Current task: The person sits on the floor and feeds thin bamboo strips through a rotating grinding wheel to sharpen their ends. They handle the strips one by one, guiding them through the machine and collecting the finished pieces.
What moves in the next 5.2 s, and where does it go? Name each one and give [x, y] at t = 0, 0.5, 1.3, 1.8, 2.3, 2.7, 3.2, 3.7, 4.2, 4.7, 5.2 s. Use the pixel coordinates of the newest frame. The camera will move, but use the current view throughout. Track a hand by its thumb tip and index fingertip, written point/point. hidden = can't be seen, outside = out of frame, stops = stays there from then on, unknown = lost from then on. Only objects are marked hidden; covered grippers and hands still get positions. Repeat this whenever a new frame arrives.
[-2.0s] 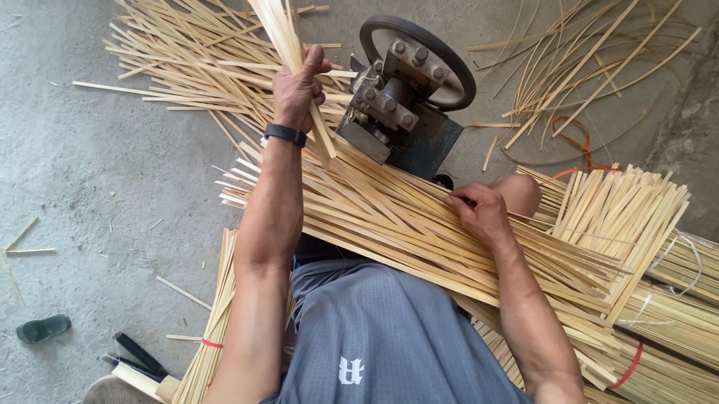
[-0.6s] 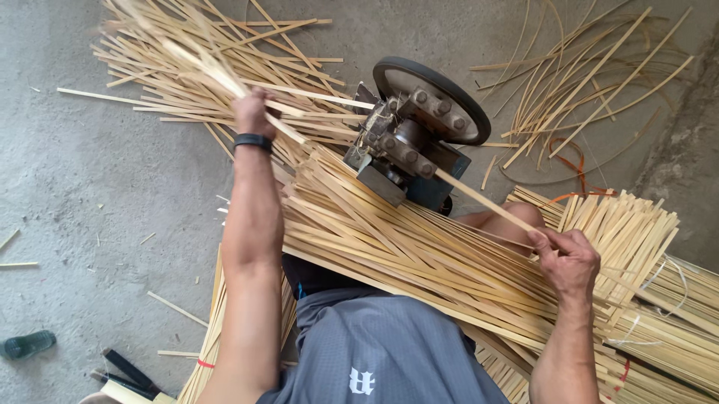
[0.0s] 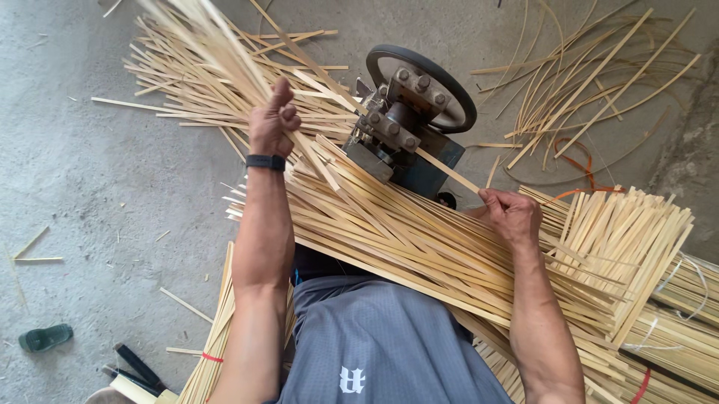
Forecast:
bunch of thin bamboo strips: [249, 81] [312, 81] [288, 91] [340, 74] [567, 71] [661, 104] hidden hidden hidden hidden hidden
thin bamboo strip: [438, 165] [276, 72] hidden hidden hidden hidden hidden hidden hidden hidden hidden
thin bamboo strip: hidden hidden hidden hidden hidden hidden [550, 247] [528, 219] [447, 170] [292, 71] [288, 85]
left hand: [280, 81]/[281, 87] [329, 71]/[331, 79] [290, 70]/[298, 71] [347, 17]/[346, 42] [598, 39]/[581, 18] [550, 209]/[549, 190] [363, 142]/[366, 138] [332, 91]/[332, 88] [343, 84]/[345, 81] [313, 65]/[320, 61] [280, 80]/[300, 75]
right hand: [481, 192]/[484, 191] [450, 221]/[454, 215] [461, 223]/[462, 219] [458, 230]/[459, 228] [436, 234]/[440, 228] [458, 225]/[460, 216] [520, 242]/[524, 234] [537, 229]/[548, 231] [488, 201]/[490, 198] [455, 214]/[458, 211] [545, 237]/[554, 237]

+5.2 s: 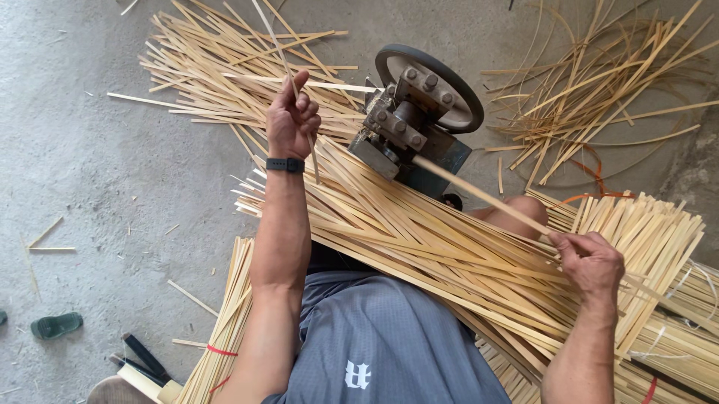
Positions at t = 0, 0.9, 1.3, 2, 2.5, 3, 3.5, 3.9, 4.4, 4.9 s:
bunch of thin bamboo strips: hidden [310, 69] [321, 61] [304, 65] [287, 69] [336, 99] [324, 108] [324, 107] [315, 118] [294, 89]
thin bamboo strip: [528, 220] [429, 158] [283, 67] [538, 75] [506, 68] outside [361, 31] hidden hidden hidden
left hand: [284, 79]/[303, 74] [328, 78]/[333, 80] [330, 58]/[338, 65] [343, 118]/[348, 110] [283, 133]/[294, 125] [345, 130]/[366, 125] [341, 132]/[357, 115] [324, 125]/[336, 105] [316, 126]/[336, 116] [305, 90]/[319, 89]
right hand: [549, 240]/[558, 240] [488, 202]/[490, 202] [472, 193]/[475, 200] [412, 89]/[441, 80] [688, 111]/[672, 122] [653, 135]/[621, 137] [718, 176]/[711, 171] [488, 196]/[488, 185] [469, 206]/[471, 204] [571, 235]/[568, 232]

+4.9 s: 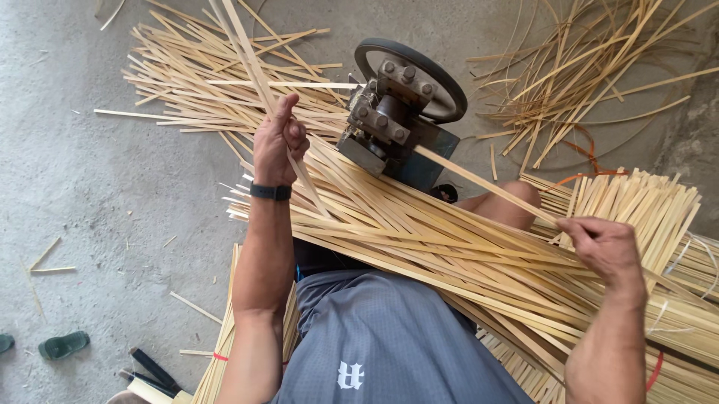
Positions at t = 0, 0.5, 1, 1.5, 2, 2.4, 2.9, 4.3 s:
bunch of thin bamboo strips: [270, 101] [305, 85] [293, 77] [250, 72] [270, 96] [335, 143] [196, 148] [317, 84]
thin bamboo strip: [539, 213] [434, 159] [274, 59] hidden hidden hidden hidden hidden
thin bamboo strip: hidden hidden hidden [525, 231] [535, 237] hidden hidden [487, 171]
left hand: [280, 100]/[295, 98] [325, 82]/[328, 89] [306, 64]/[311, 72] [248, 71]/[264, 68] [271, 92]/[286, 93] [334, 162]/[346, 173] [215, 184]/[245, 193] [341, 72]/[339, 73]
right hand: [562, 224]/[559, 221] [479, 185]/[480, 183] [448, 204]/[450, 200] [495, 225]/[499, 217] [498, 233]/[505, 223] [383, 164]/[384, 138] [642, 76]/[641, 76] [478, 163]/[477, 163]

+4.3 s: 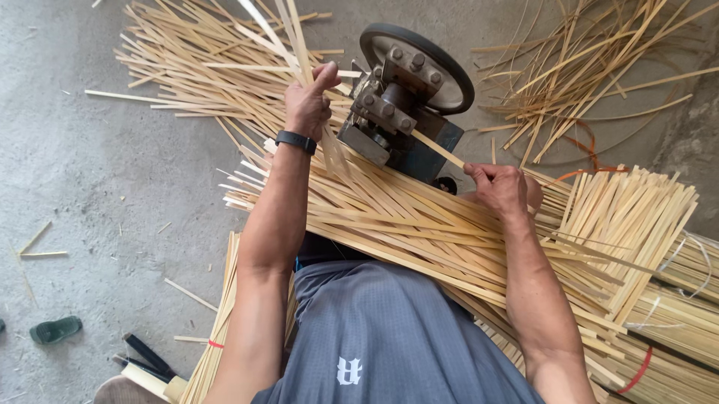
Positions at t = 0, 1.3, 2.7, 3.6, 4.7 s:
bunch of thin bamboo strips: [306, 79] [298, 74] [264, 66] [269, 64] [304, 62]
thin bamboo strip: hidden hidden hidden [507, 215] [337, 78]
left hand: [331, 68]/[329, 68] [325, 65]/[324, 65] [257, 46]/[280, 46] [283, 47]/[294, 57] [322, 51]/[333, 66]
right hand: [468, 165]/[468, 165] [462, 159]/[464, 160] [494, 201]/[494, 199] [505, 218]/[506, 204] [441, 242]/[447, 219]

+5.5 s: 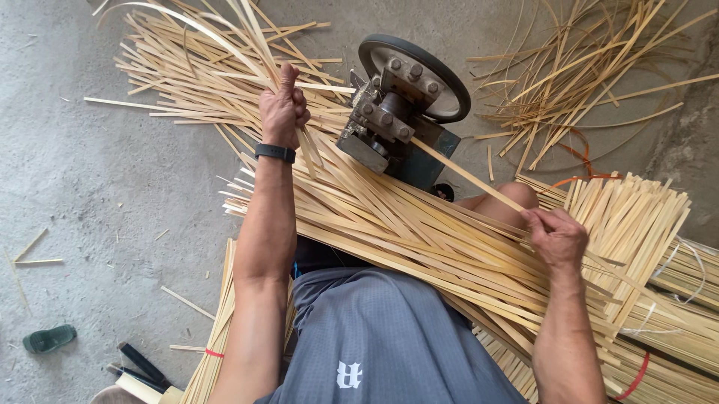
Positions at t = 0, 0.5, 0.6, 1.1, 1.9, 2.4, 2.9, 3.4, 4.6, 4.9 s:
bunch of thin bamboo strips: [274, 79] [299, 81] [305, 79] [275, 63] [276, 79] [298, 79] [298, 78] [287, 82] [247, 74] [251, 79]
thin bamboo strip: [511, 203] [440, 165] [432, 158] hidden hidden hidden hidden hidden hidden hidden
thin bamboo strip: hidden hidden hidden hidden [512, 201] [435, 161] [234, 71] hidden hidden hidden
thin bamboo strip: hidden hidden hidden hidden hidden hidden [511, 191] [477, 178] hidden hidden
left hand: [286, 66]/[297, 77] [320, 72]/[323, 76] [321, 68]/[327, 77] [290, 53]/[300, 63] [301, 70]/[304, 74] [330, 75]/[326, 70] [322, 71]/[328, 73] [311, 77]/[315, 79] [256, 58]/[274, 65] [266, 68]/[285, 77]
right hand: [522, 211]/[528, 209] [475, 187]/[479, 188] [475, 187]/[479, 187] [462, 210]/[465, 207] [527, 208]/[531, 209] [485, 194]/[486, 193] [498, 209]/[500, 198] [446, 169]/[447, 157] [526, 220]/[531, 218] [555, 220]/[560, 223]

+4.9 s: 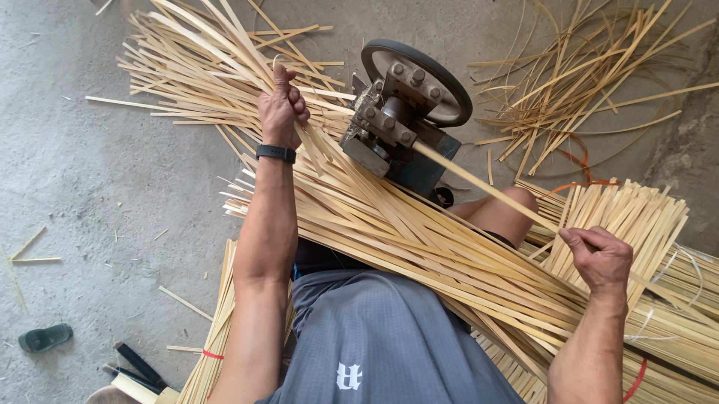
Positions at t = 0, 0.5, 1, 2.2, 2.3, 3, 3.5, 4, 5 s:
bunch of thin bamboo strips: [263, 76] [301, 72] [312, 73] [271, 70] [275, 73] [299, 71] [256, 61] [274, 74] [267, 121]
thin bamboo strip: [539, 220] [458, 177] [269, 64] hidden hidden hidden hidden hidden hidden
thin bamboo strip: hidden hidden hidden [538, 221] [521, 212] [344, 90] hidden hidden hidden
thin bamboo strip: hidden hidden hidden [422, 246] [422, 246] [435, 246] [535, 220] [480, 187] hidden
left hand: [278, 66]/[296, 76] [326, 74]/[330, 80] [329, 62]/[339, 69] [284, 63]/[300, 69] [298, 66]/[303, 72] [320, 63]/[327, 70] [273, 47]/[281, 49] [286, 67]/[305, 70] [292, 153]/[306, 166]
right hand: [558, 229]/[562, 232] [502, 208]/[505, 206] [454, 214]/[455, 210] [561, 235]/[569, 239] [546, 228]/[554, 230] [464, 235]/[467, 223] [552, 237]/[556, 230] [497, 204]/[504, 197] [338, 125]/[352, 103]

